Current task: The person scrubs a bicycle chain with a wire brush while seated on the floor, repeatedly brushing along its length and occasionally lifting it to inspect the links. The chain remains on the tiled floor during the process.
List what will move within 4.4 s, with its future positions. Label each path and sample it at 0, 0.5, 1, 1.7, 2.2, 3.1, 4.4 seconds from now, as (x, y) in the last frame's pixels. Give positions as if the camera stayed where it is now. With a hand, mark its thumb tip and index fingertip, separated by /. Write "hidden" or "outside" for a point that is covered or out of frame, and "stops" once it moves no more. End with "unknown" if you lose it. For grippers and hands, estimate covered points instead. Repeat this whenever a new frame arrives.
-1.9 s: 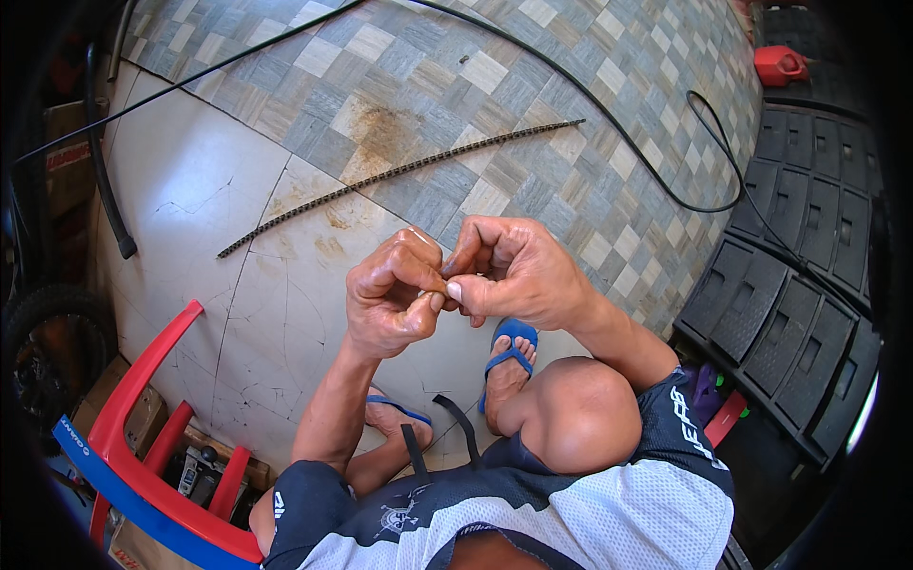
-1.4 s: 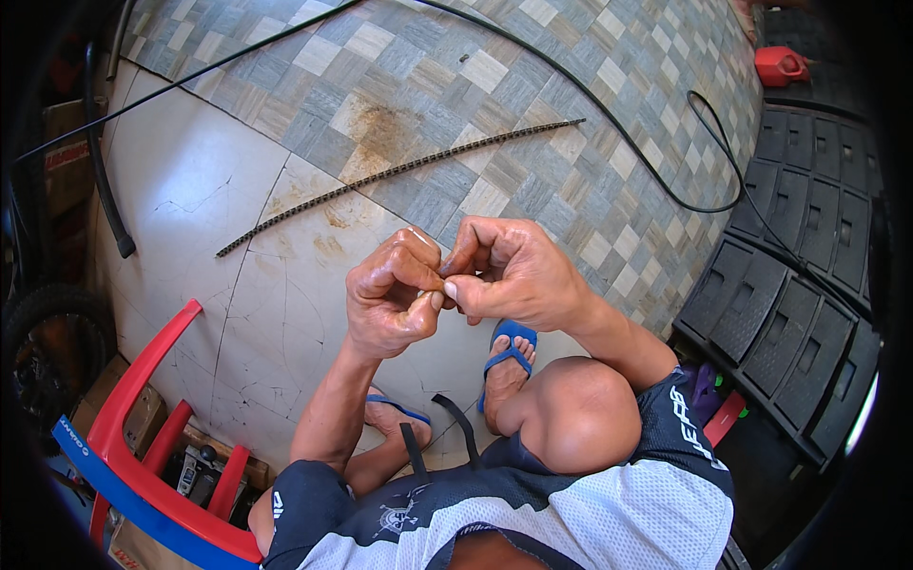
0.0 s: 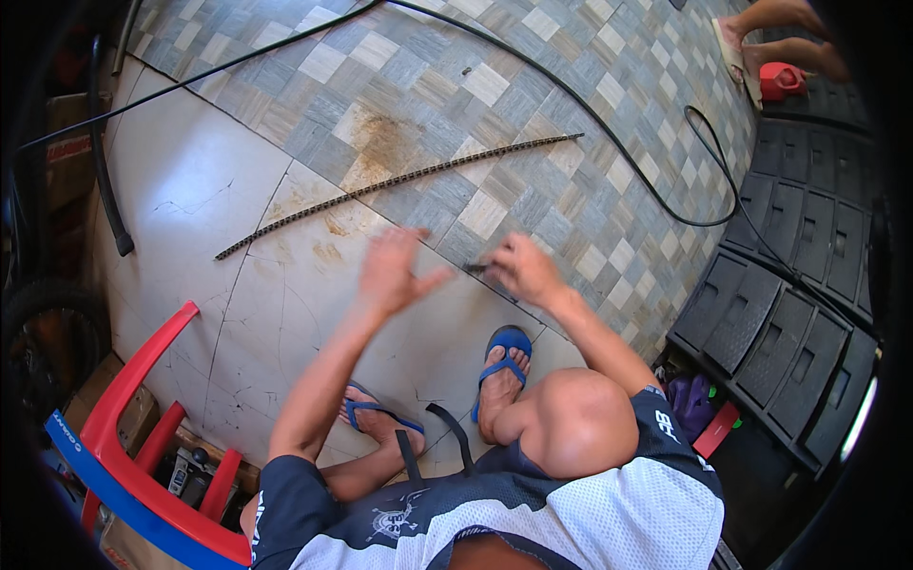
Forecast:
bicycle chain: (391, 182) (391, 182) (381, 185) (389, 186) (391, 186) (372, 192) (382, 195)
wire brush: (492, 271) (338, 208) (455, 151) (442, 166) (441, 171) (613, 129) (584, 115)
left hand: (439, 266)/(422, 236) (315, 218)/(308, 207) (318, 218)/(310, 216) (302, 228)/(295, 227) (302, 229)/(294, 229) (282, 240)/(272, 227) (377, 209)/(367, 207)
right hand: (490, 274)/(489, 259) (358, 206)/(347, 202) (457, 152)/(455, 152) (461, 161)/(449, 160) (455, 170)/(449, 168) (619, 136)/(618, 120) (590, 118)/(580, 113)

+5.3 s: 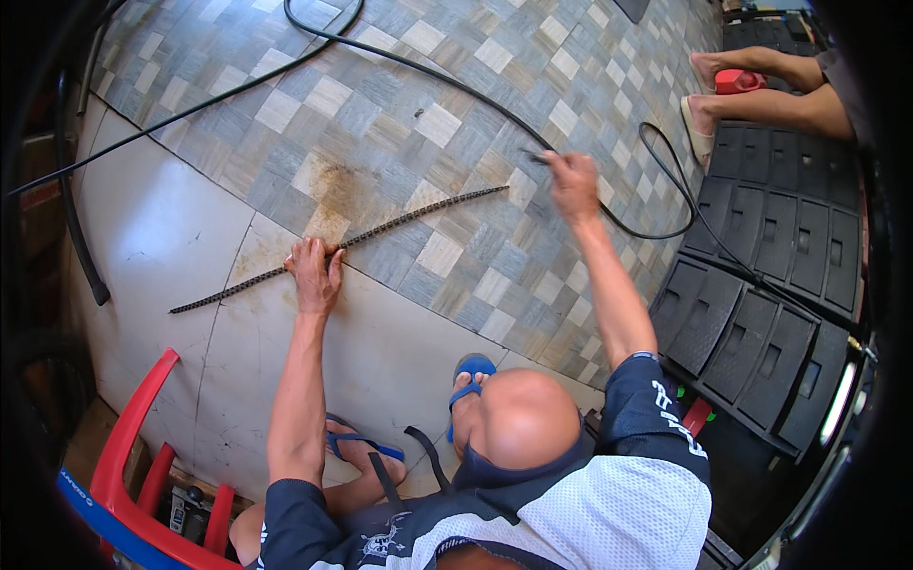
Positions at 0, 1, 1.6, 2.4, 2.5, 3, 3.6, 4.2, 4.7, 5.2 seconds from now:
bicycle chain: (342, 245) (343, 246) (342, 244) (340, 244) (341, 243) (339, 244) (342, 240) (340, 239) (335, 242) (330, 231)
wire brush: (544, 160) (450, 210) (529, 178) (449, 211) (517, 190) (493, 187) (404, 215) (482, 273) (470, 278) (470, 278)
left hand: (342, 251)/(331, 250) (341, 251)/(332, 249) (341, 251)/(332, 250) (343, 251)/(333, 248) (343, 250)/(333, 247) (344, 249)/(334, 246) (344, 248)/(333, 245) (345, 250)/(331, 237) (214, 306)/(198, 282) (181, 286)/(182, 285)
right hand: (550, 163)/(543, 158) (490, 199)/(480, 191) (530, 183)/(517, 173) (464, 211)/(449, 203) (527, 189)/(516, 181) (494, 192)/(484, 185) (421, 210)/(407, 212) (485, 277)/(485, 262) (499, 198)/(500, 179) (503, 182)/(501, 178)

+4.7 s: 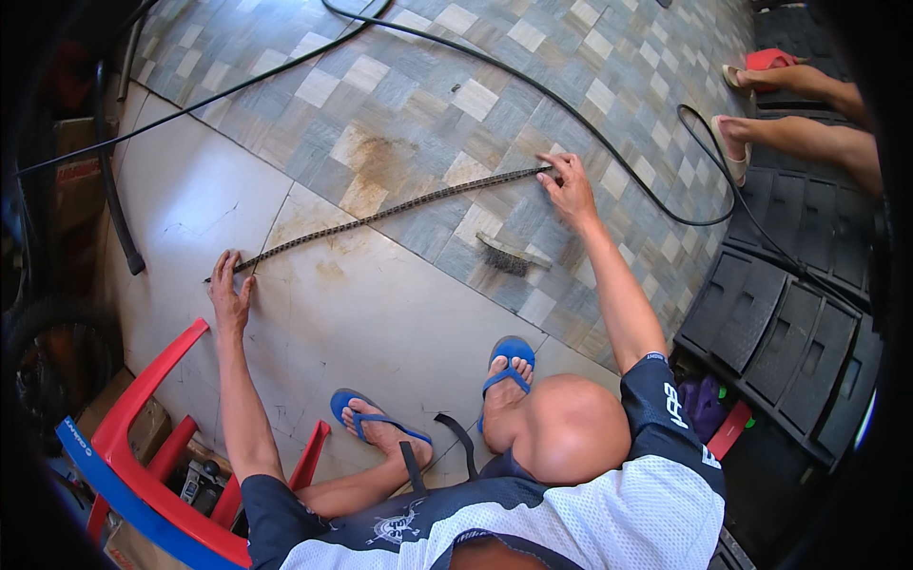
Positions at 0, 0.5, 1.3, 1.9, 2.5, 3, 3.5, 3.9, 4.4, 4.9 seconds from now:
bicycle chain: (374, 218) (369, 206) (373, 197) (370, 182) (376, 190) (372, 192) (372, 192) (372, 192) (369, 193) (367, 203)
wire brush: (509, 256) (509, 256) (509, 256) (509, 256) (509, 256) (509, 256) (509, 277) (502, 280) (444, 198) (524, 166)
left hand: (249, 279)/(235, 255) (217, 258)/(218, 258) (220, 257)/(220, 254) (193, 224)/(192, 220) (236, 259)/(230, 244) (445, 240)/(422, 235) (489, 270)/(482, 243) (485, 277)/(487, 260) (331, 220)/(316, 200) (325, 222)/(322, 212)
right hand: (539, 176)/(540, 157) (542, 159)/(541, 155) (543, 143)/(550, 152) (542, 145)/(549, 150) (555, 151)/(562, 151) (533, 256)/(536, 239) (522, 279)/(522, 255) (503, 287)/(505, 270) (464, 200)/(450, 194) (536, 166)/(521, 160)

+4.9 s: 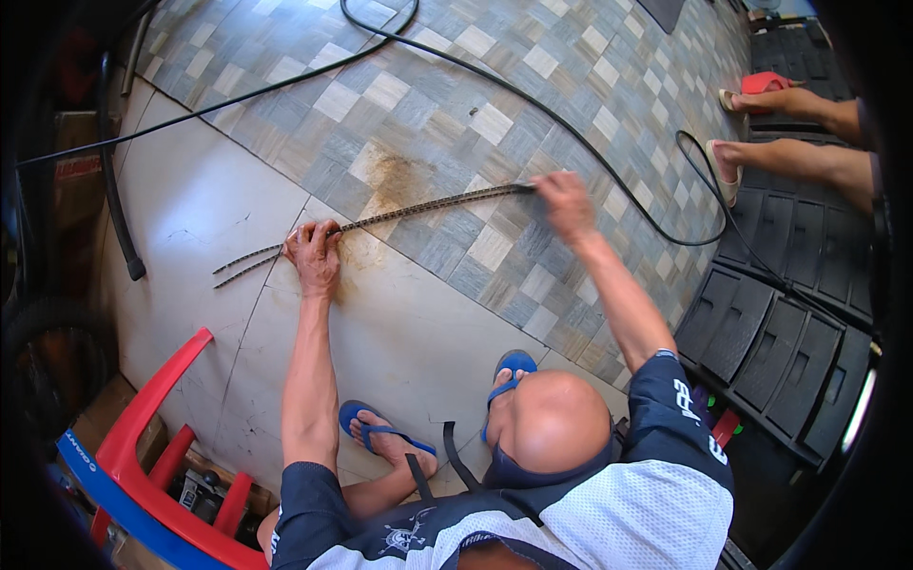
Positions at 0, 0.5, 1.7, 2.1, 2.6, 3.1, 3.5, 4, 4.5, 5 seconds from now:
bicycle chain: (377, 218) (378, 219) (381, 217) (385, 213) (385, 211) (385, 210) (384, 207) (392, 207) (402, 207) (398, 212)
wire brush: (534, 190) (548, 178) (378, 217) (453, 174) (458, 191) (472, 192) (461, 193) (579, 219) (542, 262) (542, 262)
left hand: (337, 236)/(334, 226) (339, 236)/(336, 228) (340, 235)/(332, 234) (337, 234)/(329, 232) (331, 235)/(324, 232) (330, 237)/(323, 235) (327, 236)/(319, 233) (403, 213)/(393, 189) (432, 209)/(431, 190) (421, 208)/(413, 197)
right hand: (544, 189)/(530, 183) (552, 178)/(543, 174) (412, 200)/(403, 197) (458, 177)/(446, 171) (487, 181)/(469, 178) (511, 181)/(491, 176) (507, 177)/(485, 172) (581, 228)/(585, 211) (543, 178)/(541, 164) (544, 176)/(544, 168)

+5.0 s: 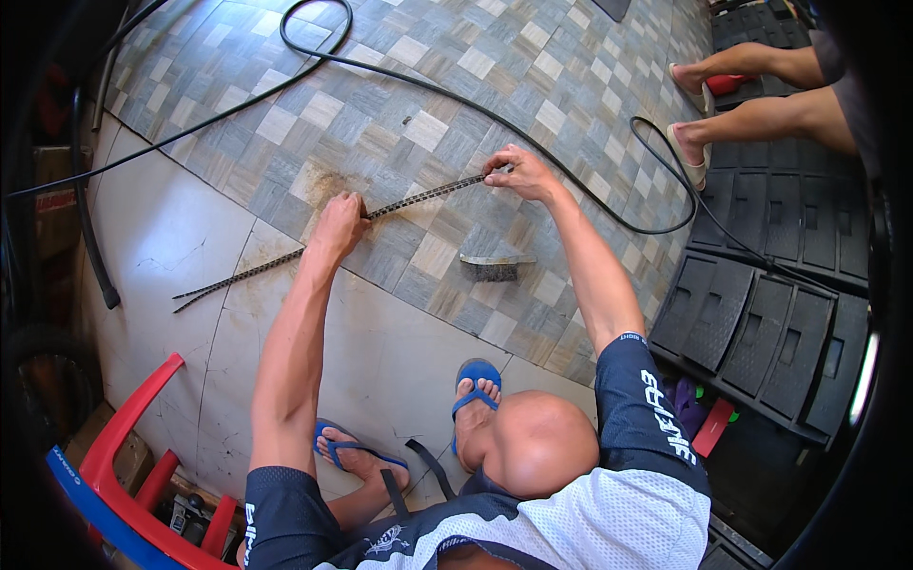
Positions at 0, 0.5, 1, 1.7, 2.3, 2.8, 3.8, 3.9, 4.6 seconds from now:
bicycle chain: (342, 228) (342, 222) (336, 232) (336, 232) (336, 232) (334, 232) (341, 246) (341, 250) (345, 257)
wire brush: (495, 266) (495, 266) (493, 266) (494, 300) (503, 301) (493, 302) (500, 229) (496, 229) (440, 229)
left hand: (367, 223)/(359, 212) (354, 223)/(348, 206) (399, 228)/(395, 212) (472, 304)/(470, 288) (416, 246)/(409, 223) (378, 222)/(378, 207) (393, 250)/(396, 232) (397, 254)/(397, 235) (375, 251)/(368, 249)
right hand: (489, 178)/(488, 170) (494, 168)/(498, 159) (502, 260)/(503, 243) (499, 306)/(497, 277) (502, 313)/(510, 300) (493, 312)/(501, 299) (507, 247)/(507, 235) (501, 236)/(500, 224) (470, 223)/(454, 221)

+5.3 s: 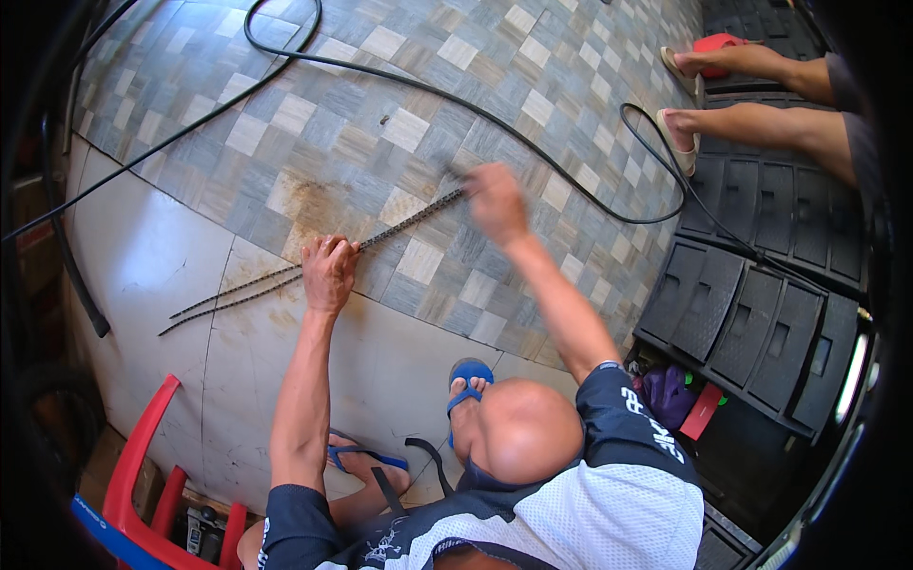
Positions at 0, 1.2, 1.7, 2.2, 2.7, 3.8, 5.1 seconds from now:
wire brush: (459, 174) (424, 211) (468, 170) (528, 156) (452, 197) (373, 161) (370, 187)
right hand: (487, 177)/(486, 171) (454, 189)/(462, 189) (468, 180)/(471, 182) (505, 171)/(513, 173) (478, 185)/(480, 183) (375, 159)/(385, 157) (378, 116)/(376, 123)

